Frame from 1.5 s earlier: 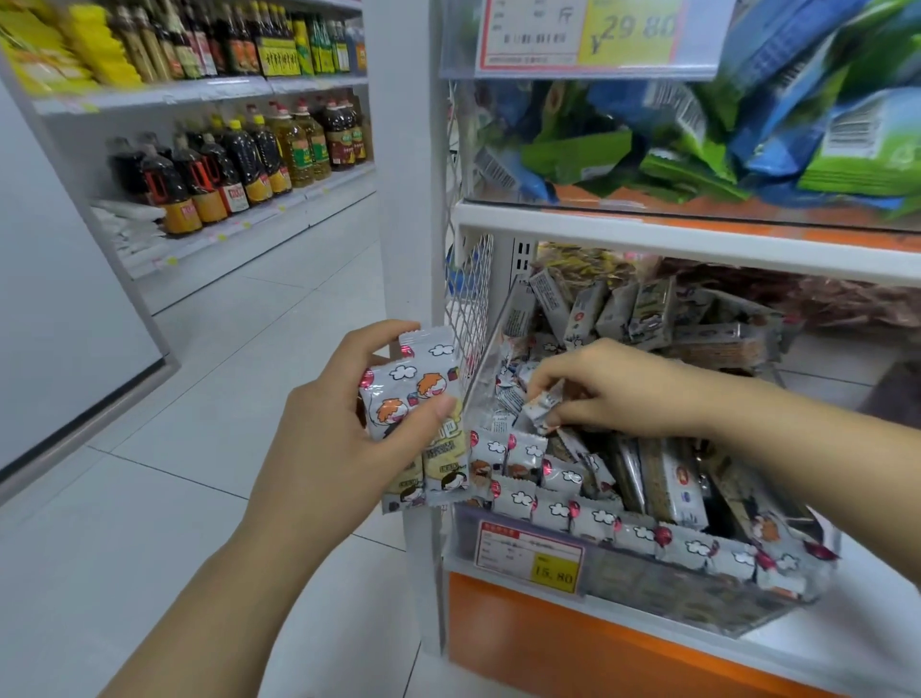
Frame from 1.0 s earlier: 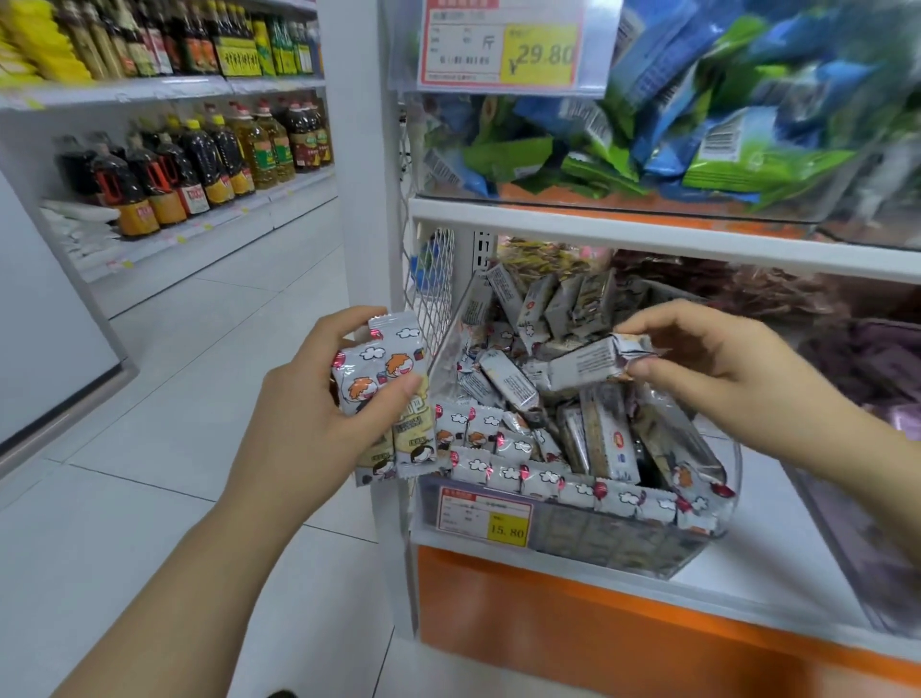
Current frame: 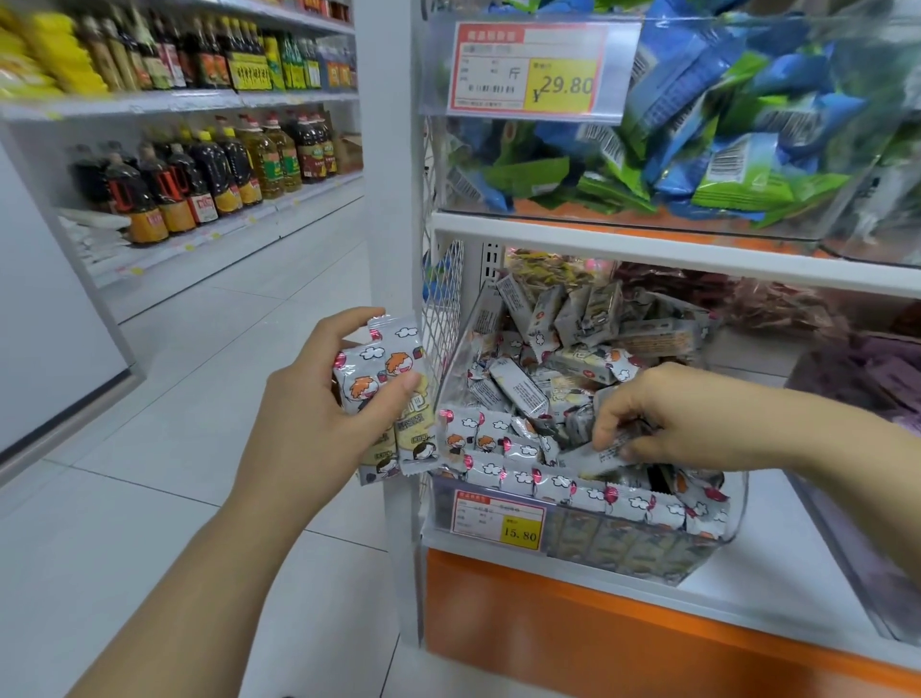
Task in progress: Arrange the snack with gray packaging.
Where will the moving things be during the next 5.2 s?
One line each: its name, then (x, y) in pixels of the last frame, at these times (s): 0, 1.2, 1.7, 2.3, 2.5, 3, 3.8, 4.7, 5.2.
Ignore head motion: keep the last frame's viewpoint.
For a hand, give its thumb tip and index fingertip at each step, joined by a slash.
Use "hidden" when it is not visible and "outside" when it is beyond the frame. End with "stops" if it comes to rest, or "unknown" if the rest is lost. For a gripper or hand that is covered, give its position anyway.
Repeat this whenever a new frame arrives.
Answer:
pair of gray cartoon snack packets: (389, 397) (382, 383) (377, 389) (373, 388) (374, 389) (381, 388) (377, 383) (372, 383) (366, 379)
gray cartoon snack packet: hidden hidden hidden hidden hidden hidden (463, 412) (471, 381) (463, 411)
left hand: (420, 375)/(396, 318) (415, 367)/(388, 307) (407, 373)/(385, 312) (408, 371)/(383, 316) (406, 372)/(382, 312) (413, 371)/(389, 312) (411, 370)/(391, 315) (408, 365)/(380, 303) (401, 363)/(374, 303)
right hand: (608, 452)/(589, 452) (489, 402)/(477, 414) (527, 413)/(503, 424) (505, 431)/(483, 415) (526, 431)/(516, 419) (510, 410)/(493, 404) (496, 410)/(459, 427) (453, 385)/(470, 376) (457, 394)/(475, 421)

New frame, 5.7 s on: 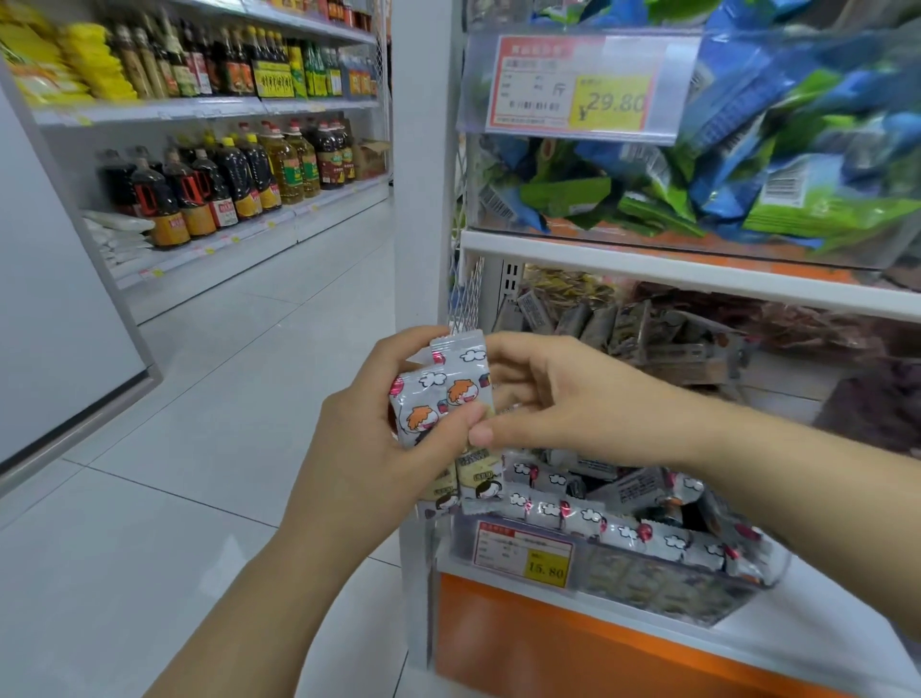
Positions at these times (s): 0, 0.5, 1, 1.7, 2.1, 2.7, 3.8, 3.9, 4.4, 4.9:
pair of gray cartoon snack packets: (452, 417) (478, 429) (488, 475) (515, 376) (500, 388) (494, 398) hidden hidden hidden hidden
gray cartoon snack packet: (638, 491) (638, 491) (638, 491) (638, 491) (638, 491) (638, 491) (644, 492) (662, 485) (836, 434) (845, 442)
gray cartoon snack packet: (587, 465) (587, 465) (587, 465) (587, 465) (587, 465) (587, 465) (587, 465) (587, 465) (610, 466) (602, 442)
left hand: (487, 410)/(464, 330) (546, 478)/(478, 372) (532, 446)/(511, 377) (421, 376)/(422, 341) (414, 376)/(416, 341) (425, 383)/(427, 346) (540, 440)/(566, 434) (563, 442)/(586, 429) (624, 483)/(628, 441) (607, 416)/(619, 416)
right hand: (466, 437)/(439, 374) (490, 423)/(485, 380) (479, 530)/(442, 391) (508, 405)/(500, 316) (483, 423)/(486, 350) (486, 410)/(493, 411) (652, 495)/(616, 449) (674, 475)/(641, 427) (861, 416)/(886, 381) (876, 423)/(867, 387)

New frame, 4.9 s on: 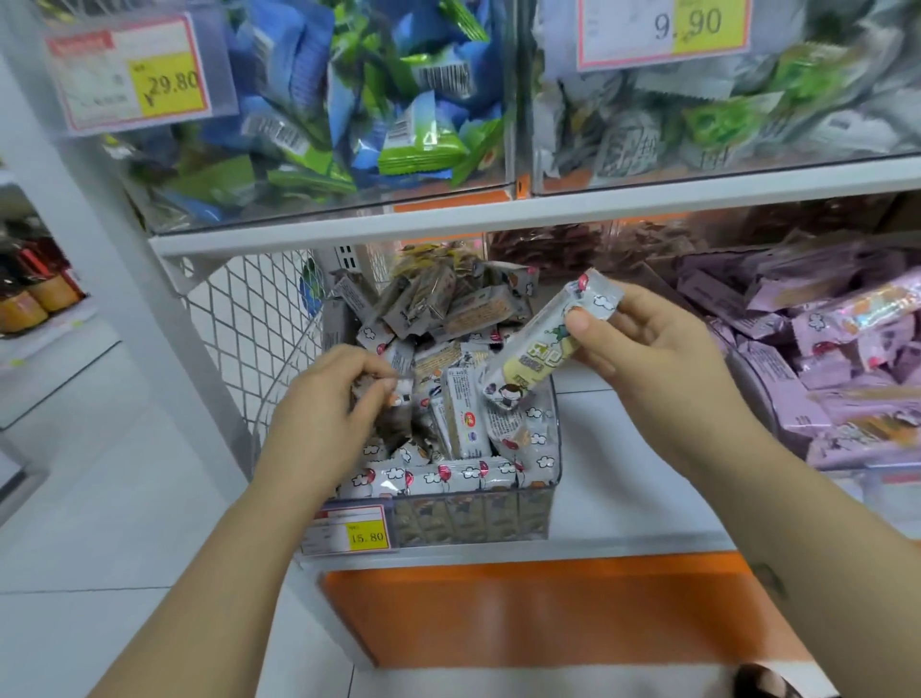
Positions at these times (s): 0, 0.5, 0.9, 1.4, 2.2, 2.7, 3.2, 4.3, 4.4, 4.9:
gray cartoon snack packet: (548, 341) (455, 414) (547, 345) (582, 331) (588, 324) (627, 310) (625, 317) (630, 336) (603, 340) (255, 384)
gray cartoon snack packet: (394, 403) (430, 361) (525, 304) (574, 294) (582, 290) (626, 278) (625, 281) (623, 290) (596, 289) (223, 358)
gray cartoon snack packet: hidden hidden hidden (420, 444) (447, 360) (500, 313) (528, 356) hidden hidden hidden
left hand: (393, 378)/(401, 375) (434, 333)/(444, 337) (415, 369)/(429, 353) (422, 455)/(397, 455) (410, 309)/(416, 322) (461, 297)/(466, 299) (535, 390)/(521, 402) (546, 449)/(532, 366) (537, 451)/(508, 348) (313, 415)/(218, 303)
right hand: (559, 318)/(561, 288) (450, 414)/(440, 356) (540, 329)/(561, 290) (576, 306)/(594, 283) (598, 302)/(606, 278) (632, 282)/(657, 264) (630, 287)/(655, 269) (627, 312)/(670, 279) (583, 319)/(642, 283) (292, 359)/(319, 303)

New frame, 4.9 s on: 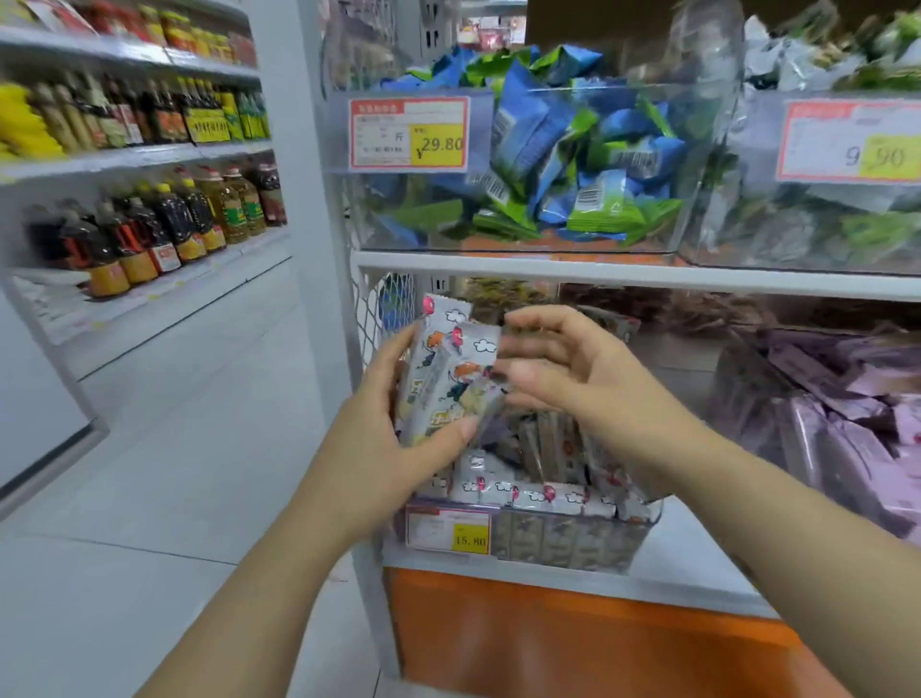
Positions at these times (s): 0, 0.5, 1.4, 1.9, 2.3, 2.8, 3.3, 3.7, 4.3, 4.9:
gray cartoon snack packet: (460, 386) (357, 383) (424, 385) (429, 380) (410, 383) (363, 387) (364, 381) (369, 385) (362, 387) (456, 384)
gray cartoon snack packet: (427, 360) (328, 357) (394, 352) (400, 350) (381, 352) (330, 355) (335, 347) (338, 350) (332, 354) (431, 352)
gray snack packet: hidden (463, 421) (623, 340) (594, 315) hidden hidden hidden hidden hidden hidden
gray cartoon snack packet: hidden hidden hidden hidden hidden hidden (449, 429) (454, 406) (448, 432) hidden
left hand: (486, 420)/(437, 315) (392, 416)/(338, 320) (456, 413)/(394, 318) (463, 410)/(400, 311) (444, 412)/(380, 312) (397, 420)/(343, 323) (399, 417)/(349, 320) (404, 421)/(352, 322) (399, 424)/(343, 320) (478, 416)/(442, 329)
right hand: (494, 371)/(501, 326) (475, 410)/(450, 400) (636, 357)/(637, 331) (596, 307)/(603, 308) (582, 338)/(580, 317) (442, 424)/(445, 441) (449, 430)/(438, 440) (441, 430)/(449, 401) (448, 414)/(458, 427) (467, 430)/(446, 429)

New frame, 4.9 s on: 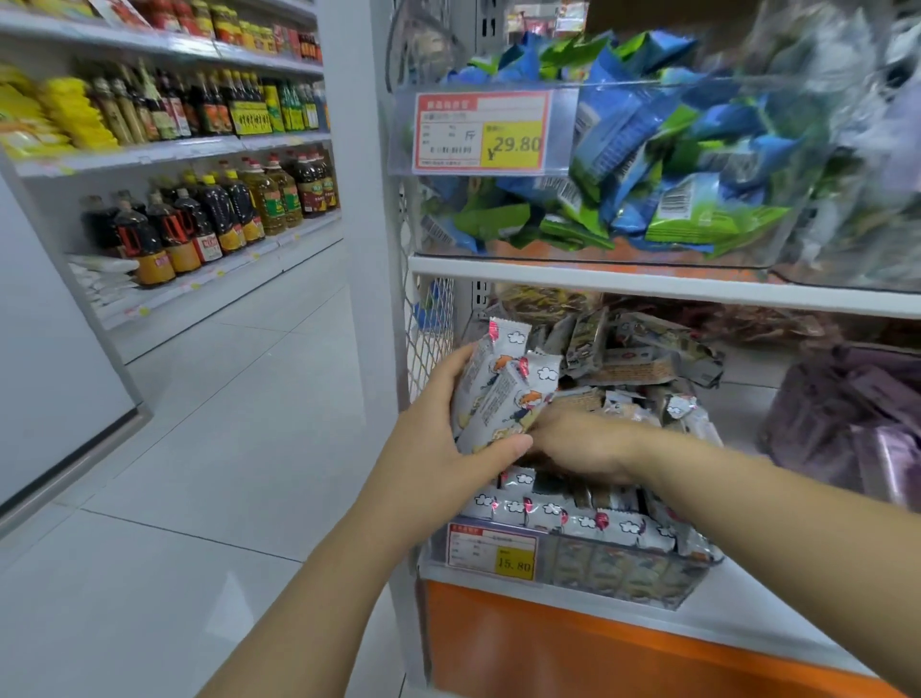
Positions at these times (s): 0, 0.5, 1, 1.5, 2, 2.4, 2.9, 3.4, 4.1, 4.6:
gray cartoon snack packet: (511, 403) (531, 364) (534, 393) (533, 410) (530, 408) (575, 405) (556, 394) (501, 410) hidden hidden
gray cartoon snack packet: (485, 367) (510, 330) (518, 370) (523, 383) (494, 404) hidden hidden hidden hidden hidden
left hand: (533, 439)/(498, 344) (537, 392)/(508, 336) (527, 424)/(504, 351) (515, 441)/(527, 374) (486, 399)/(521, 378) (497, 403)/(504, 411) (476, 389)/(492, 398) (463, 401)/(484, 395) (470, 416)/(504, 410) (465, 432)/(503, 416)
right hand: (512, 445)/(488, 442) (527, 458)/(505, 424) (519, 447)/(516, 426) (515, 402)/(524, 376) (518, 392)/(526, 385) (557, 399)/(567, 368) (543, 384)/(546, 343) (502, 404)/(497, 395) (564, 495)/(534, 466) (566, 430)/(516, 435)

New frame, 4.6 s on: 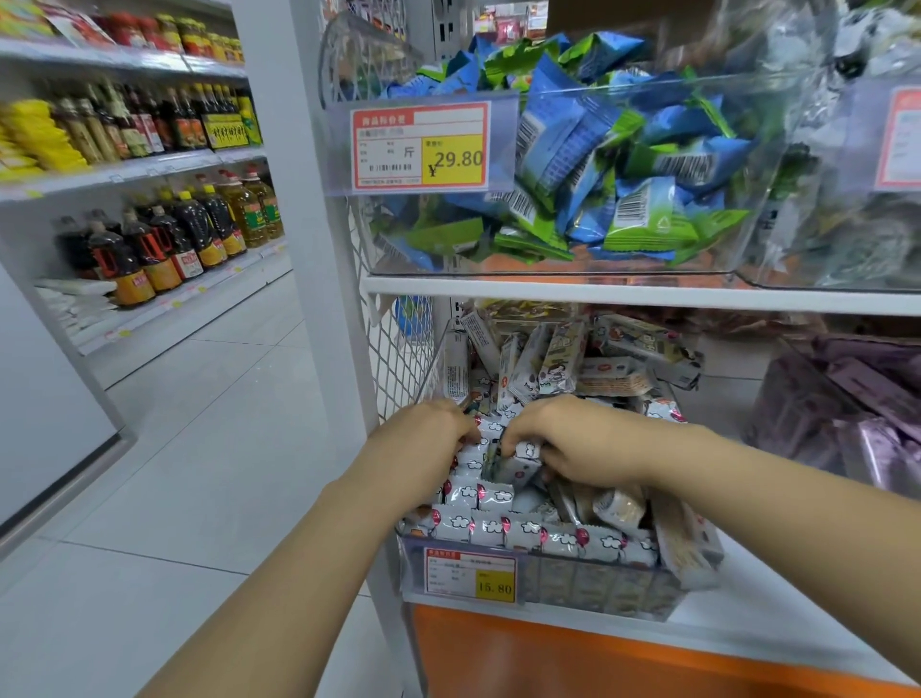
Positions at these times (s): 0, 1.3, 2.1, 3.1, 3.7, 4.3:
gray cartoon snack packet: (518, 462) (494, 469) (498, 467) (507, 413) (498, 450) (501, 447)
left hand: (443, 449)/(482, 429) (440, 472)/(471, 461) (484, 448)/(503, 432) (491, 440)/(492, 437) (491, 448)/(493, 426) (517, 404)/(497, 363)
right hand: (544, 441)/(494, 449) (491, 477)/(482, 433) (507, 466)/(477, 453) (502, 416)/(510, 388) (516, 448)/(489, 445) (569, 398)/(545, 392)

